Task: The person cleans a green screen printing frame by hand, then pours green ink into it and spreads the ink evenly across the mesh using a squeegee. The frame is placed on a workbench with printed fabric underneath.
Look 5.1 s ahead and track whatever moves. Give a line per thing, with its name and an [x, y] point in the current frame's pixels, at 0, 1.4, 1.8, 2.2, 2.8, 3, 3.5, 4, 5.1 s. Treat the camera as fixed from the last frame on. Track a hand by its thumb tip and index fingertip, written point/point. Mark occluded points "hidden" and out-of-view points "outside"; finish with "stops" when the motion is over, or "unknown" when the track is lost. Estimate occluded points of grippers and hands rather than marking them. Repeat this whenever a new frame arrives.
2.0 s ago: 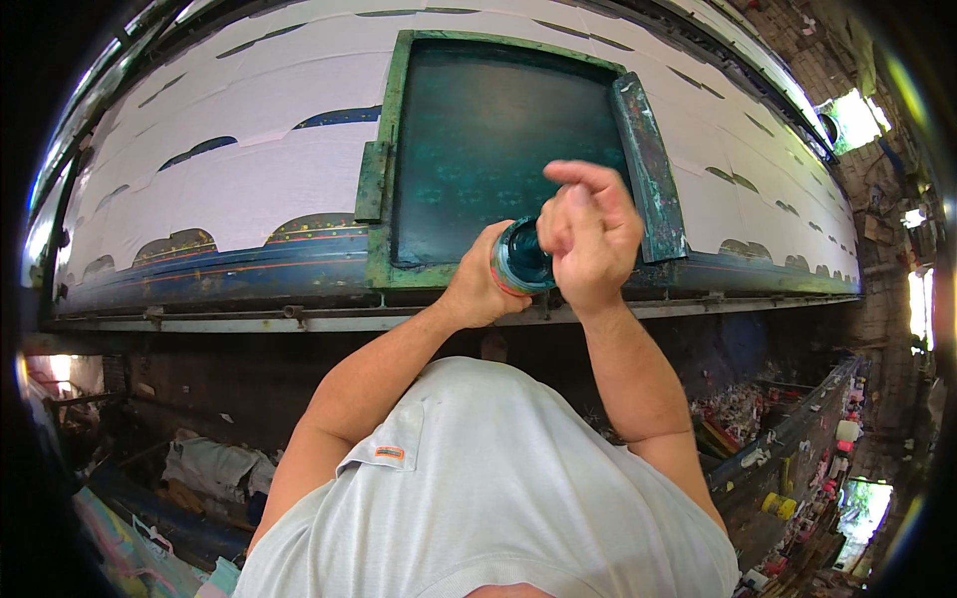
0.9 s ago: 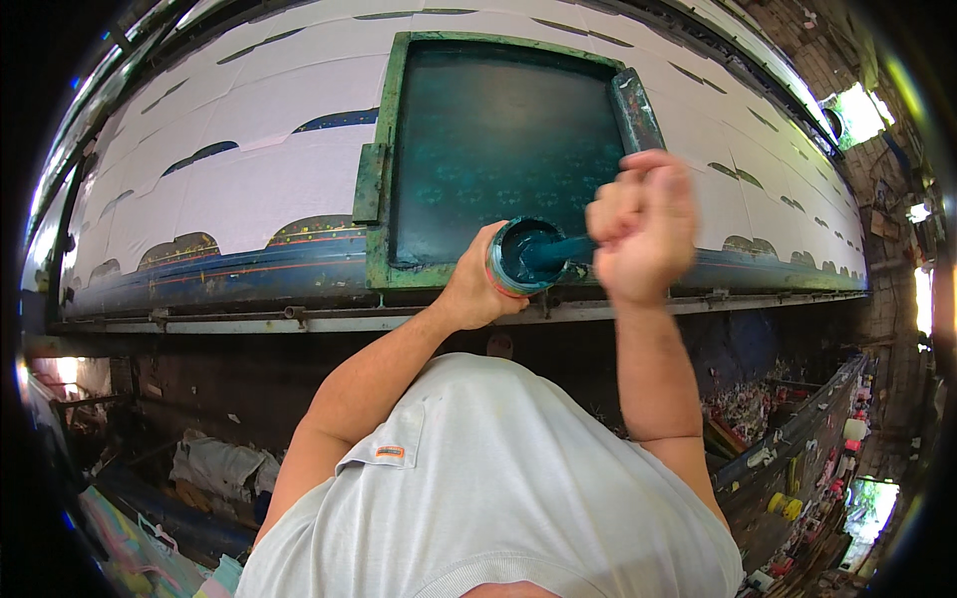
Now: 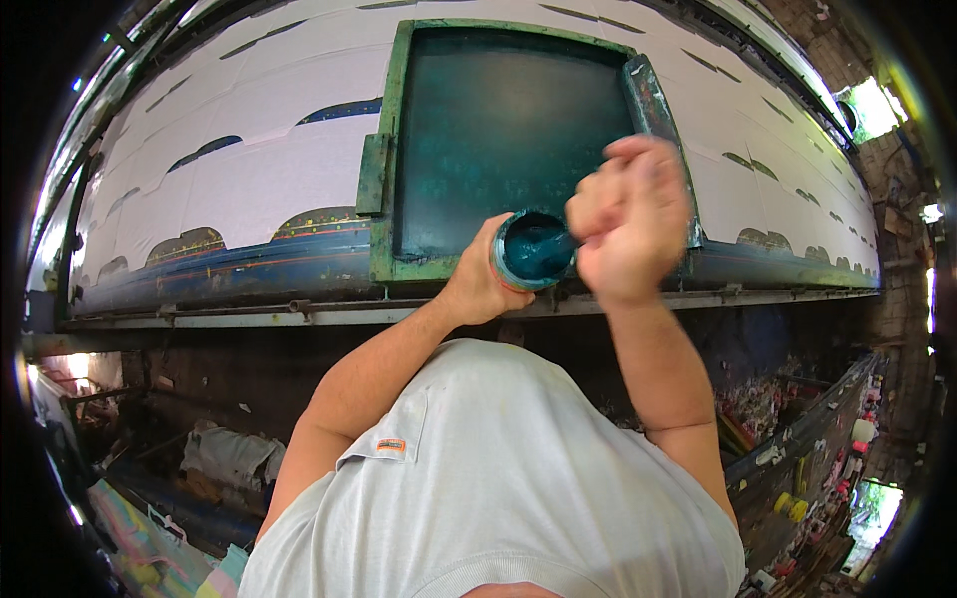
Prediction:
ink-coated wooden stirring stick: [562, 241] [554, 250] [573, 237] [549, 237] [545, 247] [548, 246] [556, 243] [543, 261] [594, 244]
right hand: [654, 156]/[615, 150] [600, 168]/[557, 161] [652, 178]/[632, 145] [587, 167]/[560, 160] [568, 177]/[546, 171] [563, 193]/[541, 189] [595, 187]/[566, 182] [580, 198]/[547, 192] [714, 156]/[665, 136]

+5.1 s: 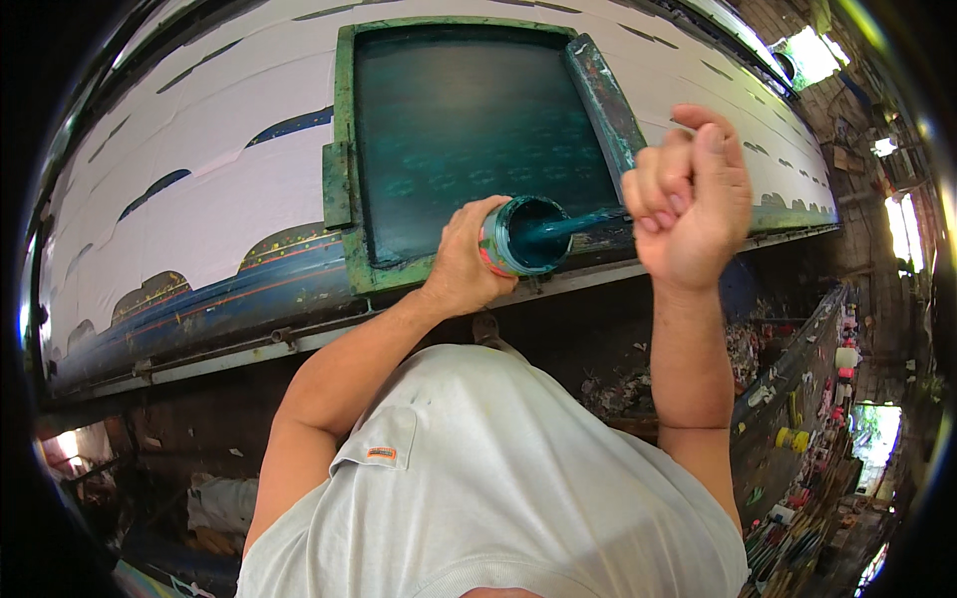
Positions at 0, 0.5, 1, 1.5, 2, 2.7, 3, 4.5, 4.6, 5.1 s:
green ink jar with red label: [523, 236] [539, 207] [585, 193] [599, 187] [615, 188] [582, 195] [536, 202] [438, 211] [459, 208] [559, 192]
ink-coated wooden stirring stick: [595, 220] [613, 212] [675, 196] [653, 193] [660, 198] [634, 207] [593, 205] [508, 208] [530, 208] [622, 210]
left hand: [513, 275]/[506, 200] [512, 235]/[530, 169] [553, 208]/[587, 157] [565, 193]/[605, 153] [582, 190]/[622, 156] [543, 191]/[591, 162] [495, 195]/[542, 163] [384, 219]/[439, 169] [406, 213]/[460, 165] [514, 186]/[565, 157]
right hand: [698, 128]/[652, 114] [626, 218]/[626, 203] [704, 208]/[705, 194] [664, 205]/[670, 188] [668, 209]/[672, 194] [652, 223]/[656, 205] [621, 225]/[622, 205] [538, 224]/[532, 203] [558, 224]/[553, 203] [644, 230]/[645, 211]

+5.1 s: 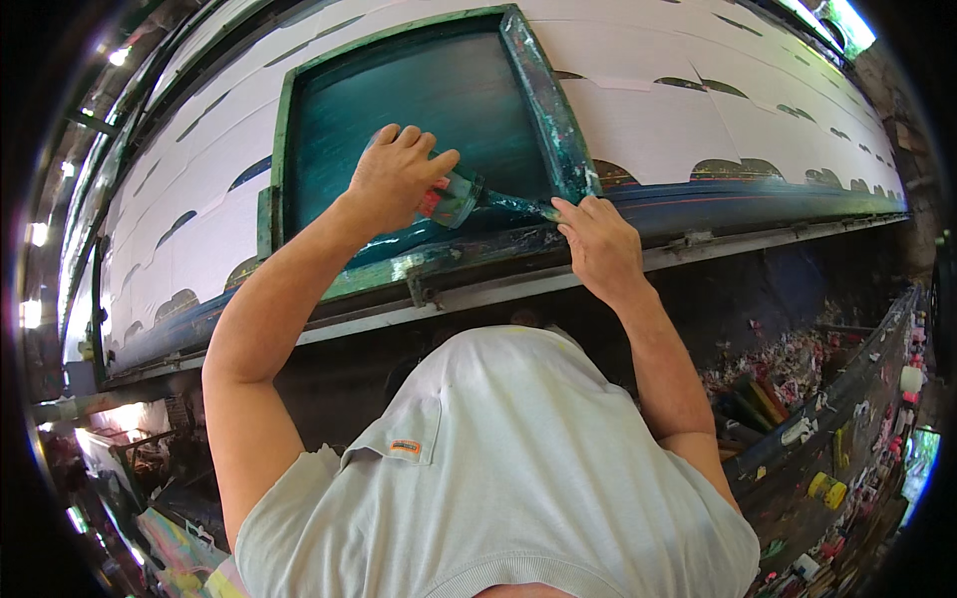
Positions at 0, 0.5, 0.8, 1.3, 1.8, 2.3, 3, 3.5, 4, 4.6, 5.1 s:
green ink jar with red label: [453, 197] [507, 182] [461, 192] [365, 223] [331, 232] [422, 200] [459, 186] [451, 188] [421, 158] [410, 186] [584, 254]
ink-coated wooden stirring stick: [523, 206] [582, 202] [537, 208] [426, 220] [375, 226] [497, 204] [568, 203] [562, 181] [547, 178] [418, 115] [590, 146]
left hand: [401, 201]/[450, 157] [455, 178]/[508, 142] [411, 192]/[462, 150] [321, 238]/[356, 185] [298, 246]/[320, 200] [372, 208]/[419, 158] [416, 194]/[453, 146] [415, 197]/[442, 147] [390, 182]/[403, 126] [439, 245]/[414, 168] [588, 333]/[609, 256]
right hand: [563, 228]/[557, 202] [621, 229]/[619, 205] [583, 234]/[580, 211] [465, 236]/[457, 216] [406, 234]/[392, 217] [550, 219]/[539, 196] [630, 216]/[623, 198] [625, 200]/[623, 187] [626, 195]/[623, 183] [437, 132]/[412, 14] [736, 309]/[765, 288]

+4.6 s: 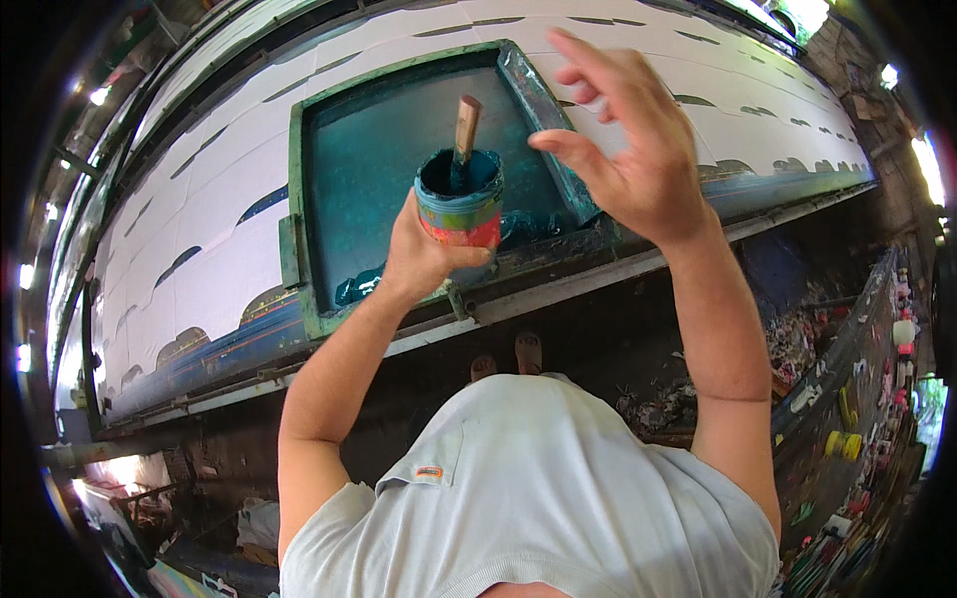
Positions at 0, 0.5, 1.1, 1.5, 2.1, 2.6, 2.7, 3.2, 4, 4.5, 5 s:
green ink jar with red label: [459, 202] [621, 248] [810, 296] [837, 277] [873, 261] [886, 246] [887, 241] [896, 254] [900, 293] [902, 293] hidden
ink-coated wooden stirring stick: [465, 138] [619, 159] [833, 241] [855, 241] [884, 243] [894, 232] [895, 227] [902, 247] [907, 291] hidden hidden
left hand: [490, 254]/[459, 186] [632, 314]/[637, 249] [802, 328]/[812, 293] [831, 300]/[839, 277] [869, 278]/[874, 264] [883, 258]/[887, 247] [884, 254]/[888, 245] [893, 260]/[898, 256] [896, 297]/[900, 294] [898, 299]/[899, 295] [890, 288]/[887, 288]
right hand: [544, 141]/[551, 49] [741, 278]/[761, 256] [848, 397]/[859, 392] [859, 366]/[866, 360] [880, 340]/[883, 336] [888, 288]/[891, 285] [889, 281]/[891, 278] [892, 287]/[893, 286] [895, 284]/[896, 285] [889, 271]/[890, 275] [875, 248]/[876, 252]

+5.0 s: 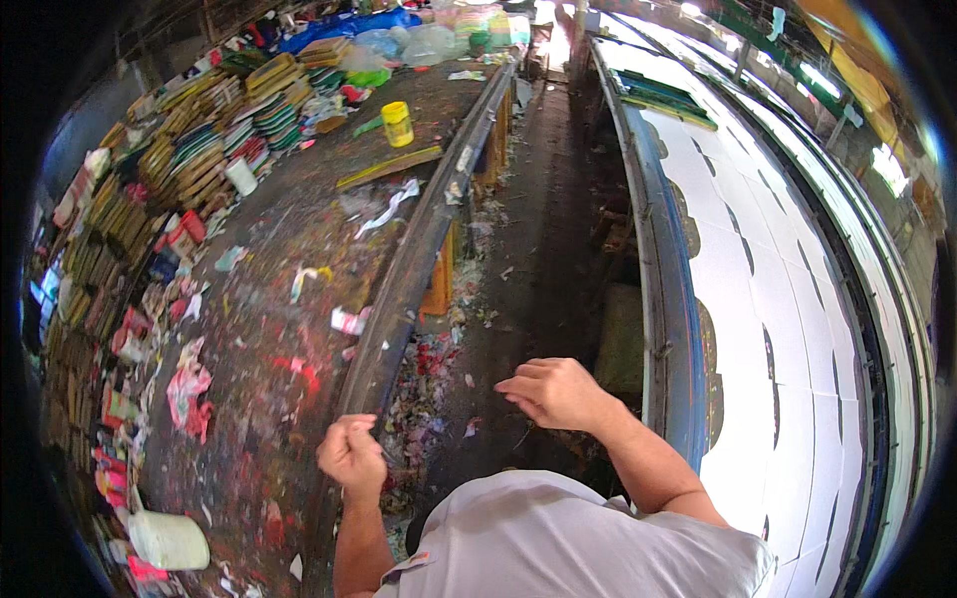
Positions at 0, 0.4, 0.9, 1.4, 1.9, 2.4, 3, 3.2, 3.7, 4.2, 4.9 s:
long paint-stained squeegee: [665, 102] [665, 102] [665, 102] [665, 102] [665, 102] [665, 102] [674, 124] [671, 96] [631, 85] [625, 90] [655, 101]
left hand: [352, 421]/[361, 421] [457, 249]/[459, 250] [483, 129]/[483, 125] [510, 84]/[510, 88] [523, 62]/[522, 63] [584, 56]/[583, 55] [628, 72]/[633, 70] [643, 80]/[646, 80] [651, 86]/[653, 91] stops
right hand: [515, 403]/[505, 392] [570, 269]/[564, 261] [618, 153]/[610, 144] [635, 109]/[631, 104] [622, 73]/[620, 69] [668, 97]/[675, 97] [679, 116]/[683, 123] [663, 91]/[669, 96] [629, 81]/[633, 80] [624, 85]/[628, 85] [655, 97]/[658, 96]

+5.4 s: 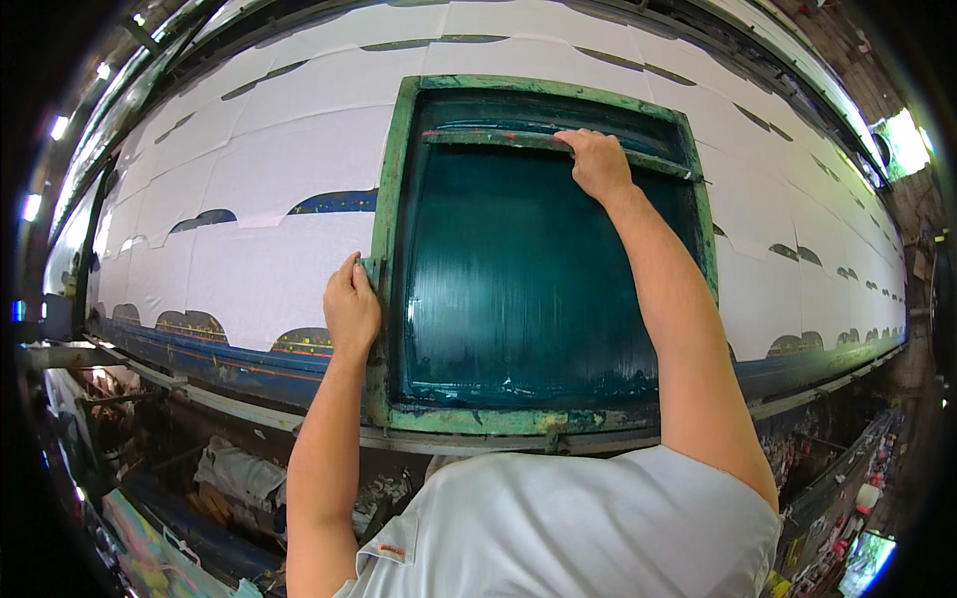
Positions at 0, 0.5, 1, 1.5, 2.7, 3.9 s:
long paint-stained squeegee: [559, 145] [556, 117] [562, 127] [554, 107] [559, 319] [551, 388]
left hand: [356, 266]/[356, 254] [355, 266]/[353, 257] [357, 265]/[355, 254] [355, 273]/[352, 261] [362, 246]/[362, 235] [388, 257]/[362, 261]
right hand: [578, 152]/[557, 136] [572, 126]/[552, 108] [581, 132]/[559, 117] [573, 114]/[555, 98] [579, 343]/[562, 323] [569, 422]/[562, 399]

